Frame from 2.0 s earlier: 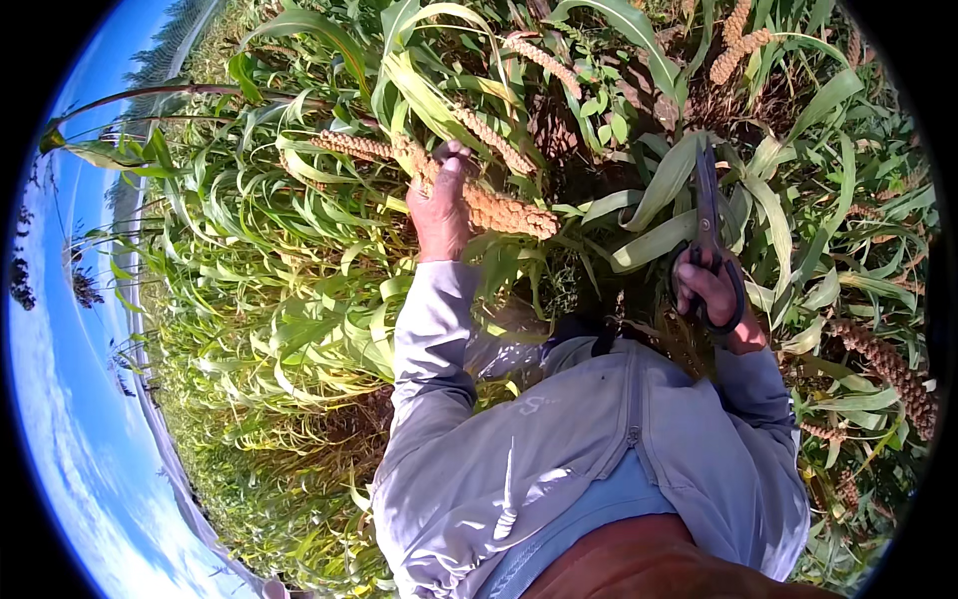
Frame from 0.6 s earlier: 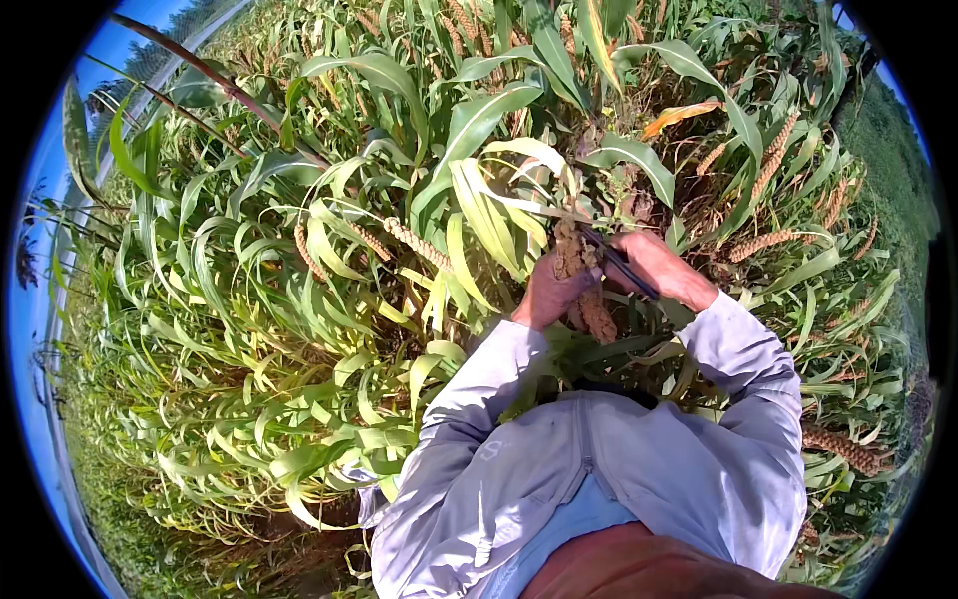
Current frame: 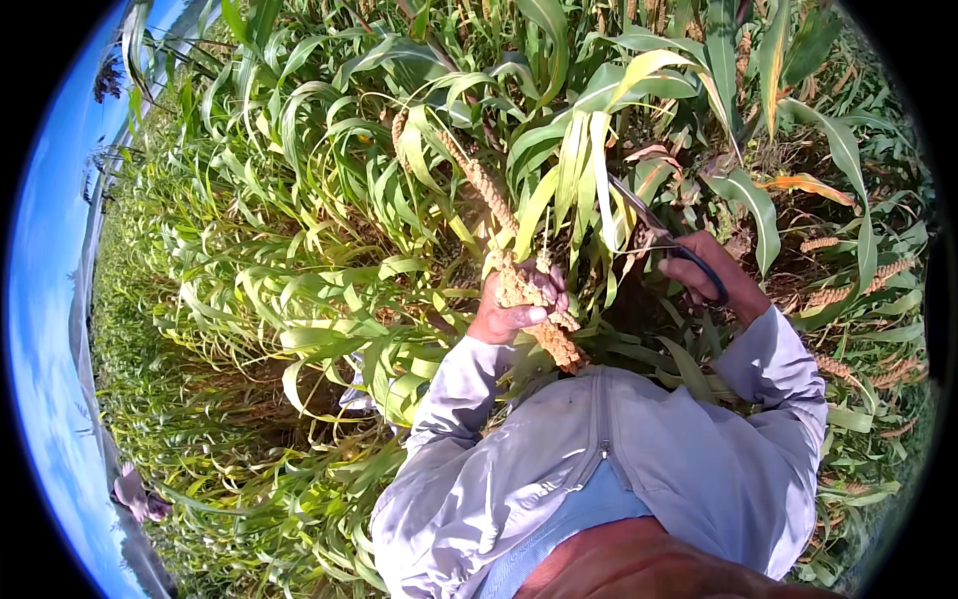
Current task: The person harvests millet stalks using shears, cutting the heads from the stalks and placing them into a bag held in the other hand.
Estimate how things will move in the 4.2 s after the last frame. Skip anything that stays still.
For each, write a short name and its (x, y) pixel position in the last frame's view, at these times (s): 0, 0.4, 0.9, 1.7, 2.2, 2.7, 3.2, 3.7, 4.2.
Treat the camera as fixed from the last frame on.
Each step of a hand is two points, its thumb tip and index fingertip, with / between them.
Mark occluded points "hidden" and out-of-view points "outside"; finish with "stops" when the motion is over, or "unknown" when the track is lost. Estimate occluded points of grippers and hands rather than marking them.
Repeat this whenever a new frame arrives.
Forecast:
black-handled shears: (663, 240) (613, 268) (546, 154) (483, 228) (516, 129) (484, 133) (507, 180) (456, 229) (363, 301)
bunch of millet heads: (536, 310) (523, 225) (511, 207) (421, 279) (391, 255) (445, 184) (439, 245) (407, 327) (319, 474)
left hand: (534, 316)/(543, 290) (501, 200)/(505, 173) (485, 185)/(496, 165) (414, 255)/(420, 240) (374, 245)/(372, 226) (429, 165)/(428, 154) (421, 232)/(420, 212) (397, 328)/(405, 301) (323, 502)/(318, 477)
right hand: (666, 273)/(684, 283) (616, 300)/(623, 300) (528, 179)/(542, 188) (486, 247)/(512, 248) (507, 148)/(518, 154) (487, 148)/(505, 147) (518, 199)/(522, 195) (472, 252)/(484, 251) (389, 331)/(397, 338)

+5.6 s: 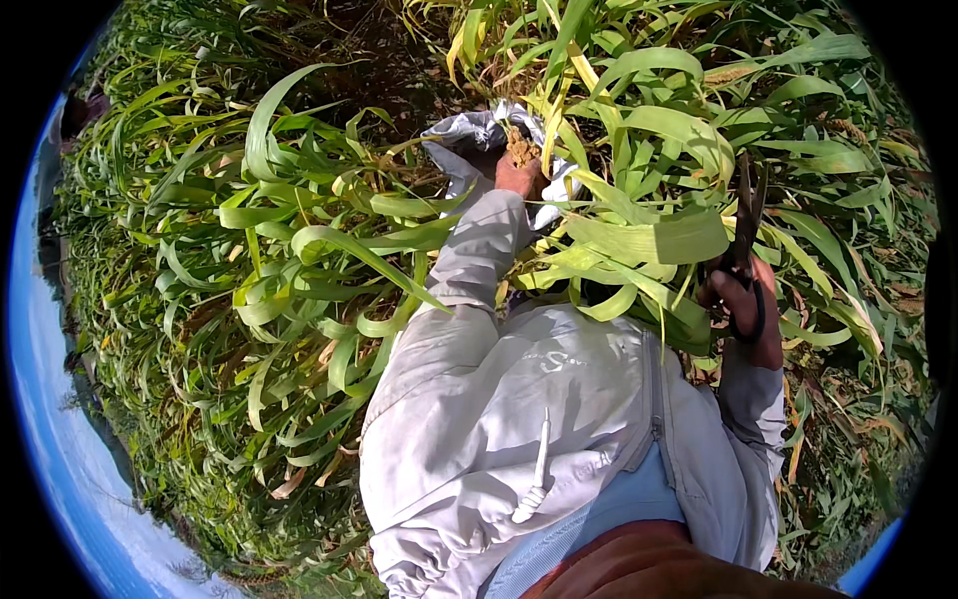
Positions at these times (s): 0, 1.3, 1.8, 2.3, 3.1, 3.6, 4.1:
black-handled shears: (742, 255) (778, 270) (839, 243) (826, 219) (779, 227) (772, 144) (744, 290)
bunch of millet heads with one long head: hidden hidden hidden hidden (674, 20) (715, 88) (648, 105)
left hand: (536, 161)/(533, 153) (580, 153)/(573, 155) (765, 65)/(772, 70) (825, 132)/(822, 125) (682, 31)/(674, 16) (721, 99)/(715, 91) (659, 117)/(657, 123)
right hand: (718, 278)/(711, 267) (757, 283)/(747, 273) (824, 250)/(811, 248) (816, 220)/(807, 219) (767, 238)/(767, 245) (762, 155)/(763, 179) (731, 296)/(724, 311)

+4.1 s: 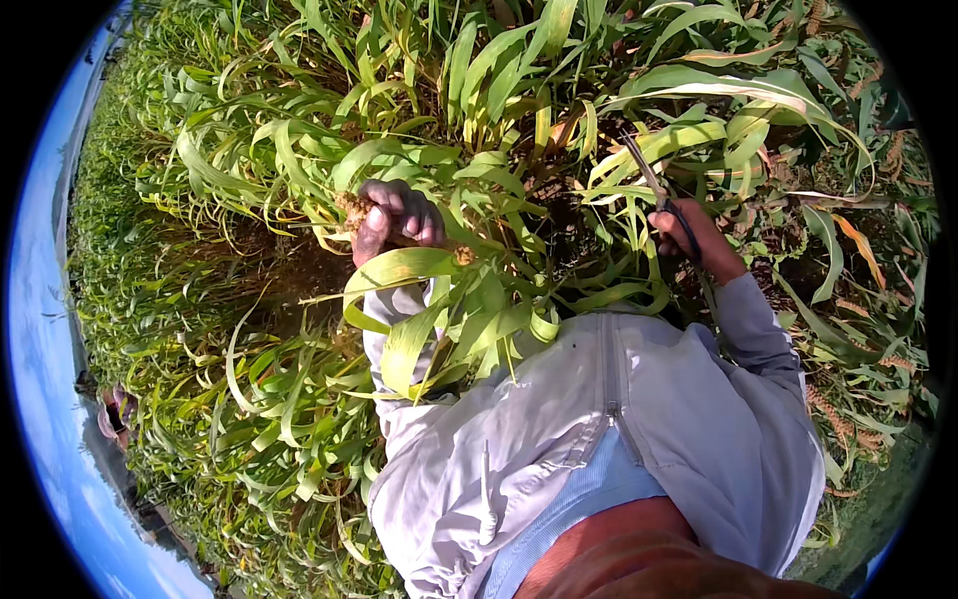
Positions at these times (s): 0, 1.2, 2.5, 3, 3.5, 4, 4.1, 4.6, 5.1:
black-handled shears: (660, 198) (637, 283) (787, 330) (811, 406) (864, 396) (846, 404) (839, 395) (827, 381) (828, 361)
bunch of millet heads with one long head: (367, 214) (566, 189) (838, 292) (896, 343) (864, 336) (879, 286) (881, 277) (818, 304) (843, 299)
left hand: (376, 215)/(391, 210) (559, 201)/(557, 178) (834, 319)/(830, 313) (891, 360)/(893, 348) (864, 349)/(867, 341) (871, 287)/(869, 279) (873, 295)/(873, 287) (831, 313)/(833, 307) (850, 303)/(846, 302)
right hand: (651, 216)/(661, 231) (649, 294)/(652, 291) (779, 329)/(767, 332) (810, 399)/(804, 390) (856, 392)/(849, 390) (843, 391)/(829, 397) (836, 389)/(824, 393) (824, 377)/(820, 376) (826, 355)/(817, 369)

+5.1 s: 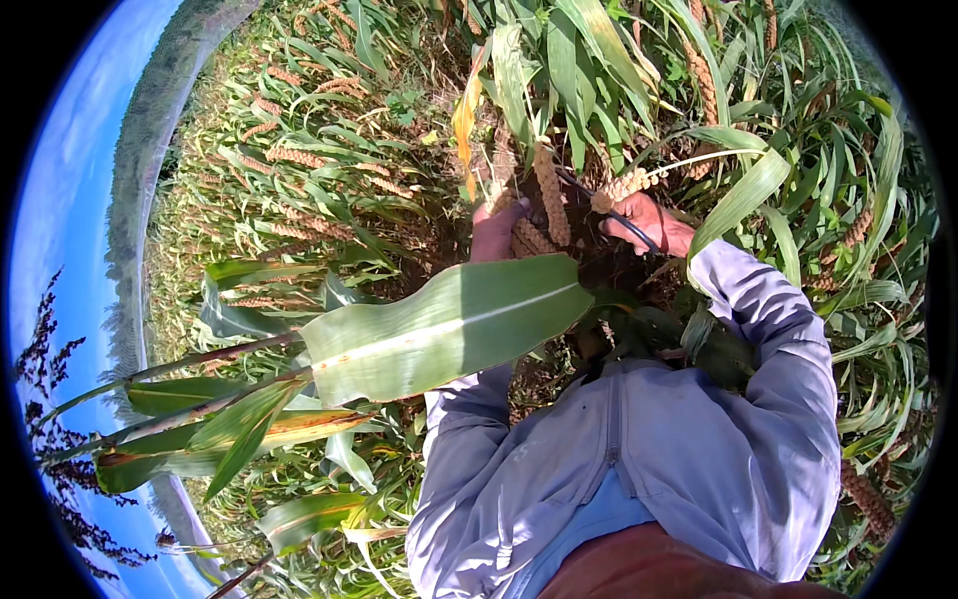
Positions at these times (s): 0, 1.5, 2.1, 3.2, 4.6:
black-handled shears: (611, 213) (766, 224) (665, 168) (788, 428) (722, 516)
bunch of millet heads with one long head: (516, 217) (709, 117) (582, 203) (680, 383) (804, 456)
left hand: (515, 202)/(519, 201) (720, 104)/(724, 78) (595, 207)/(609, 170) (675, 406)/(707, 384) (783, 468)/(814, 463)
right hand: (603, 226)/(626, 236) (747, 246)/(744, 261) (660, 186)/(679, 178) (760, 433)/(759, 432) (701, 515)/(701, 516)

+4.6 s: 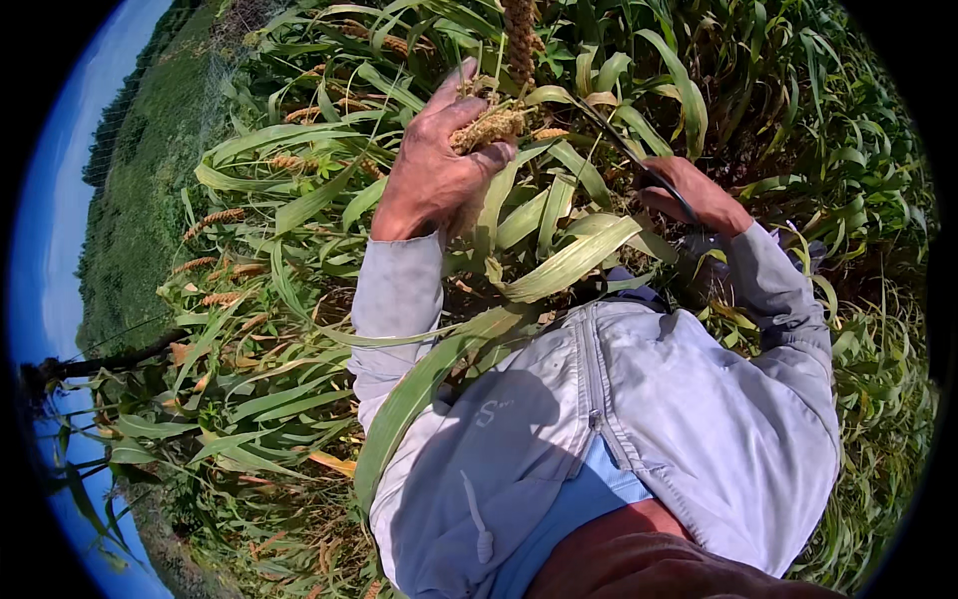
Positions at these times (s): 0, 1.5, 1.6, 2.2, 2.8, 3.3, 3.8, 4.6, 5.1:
black-handled shears: (636, 162) (681, 240) (688, 244) (811, 330) (780, 320) hidden hidden (821, 336) (685, 223)
bunch of millet heads with one long head: (488, 129) (464, 99) (486, 98) (808, 177) (873, 246) (811, 320) (751, 316) hidden hidden
white plastic bag: (726, 270) (726, 270) (726, 270) (726, 270) (782, 291) (786, 305) (767, 310) (751, 282) (751, 282)
left hand: (509, 150)/(495, 106) (442, 109)/(467, 70) (461, 107)/(486, 65) (801, 203)/(804, 190) (871, 272)/(876, 262) (796, 313)/(809, 325) (742, 295)/(742, 298) (736, 236)/(736, 244) (608, 173)/(616, 172)
right hand: (641, 192)/(648, 186) (677, 253)/(681, 255) (679, 251)/(682, 255) (806, 311)/(802, 322) (773, 319)/(768, 326) (775, 400)/(774, 397) (771, 404)/(769, 400) (803, 327)/(796, 322) (684, 245)/(681, 249)

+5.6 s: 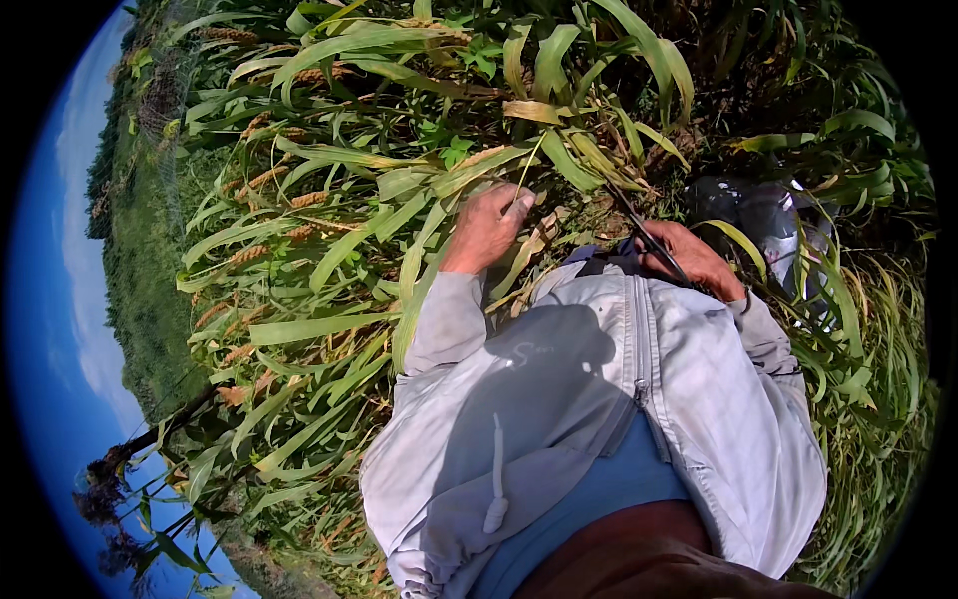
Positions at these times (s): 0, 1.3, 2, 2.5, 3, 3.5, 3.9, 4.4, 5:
black-handled shears: (644, 234) (597, 148) (558, 168) (454, 281) (467, 251) (319, 166) (308, 215) (381, 153) (360, 153)
small bunch of millet heads: (479, 159) (525, 169) (384, 186) (293, 320) (257, 359) (234, 272) (265, 287) (267, 377) (300, 248)
left hand: (537, 204)/(531, 200) (496, 176)/(481, 185) (413, 225)/(407, 224) (335, 303)/(334, 298) (292, 348)/(300, 348) (246, 257)/(251, 253) (279, 274)/(288, 271) (268, 387)/(290, 351) (315, 236)/(309, 237)
right hand: (644, 261)/(645, 251) (603, 168)/(618, 172) (579, 206)/(588, 208) (461, 296)/(481, 304) (481, 275)/(503, 268) (335, 186)/(363, 178) (311, 228)/(322, 203) (402, 158)/(411, 141) (370, 162)/(382, 152)

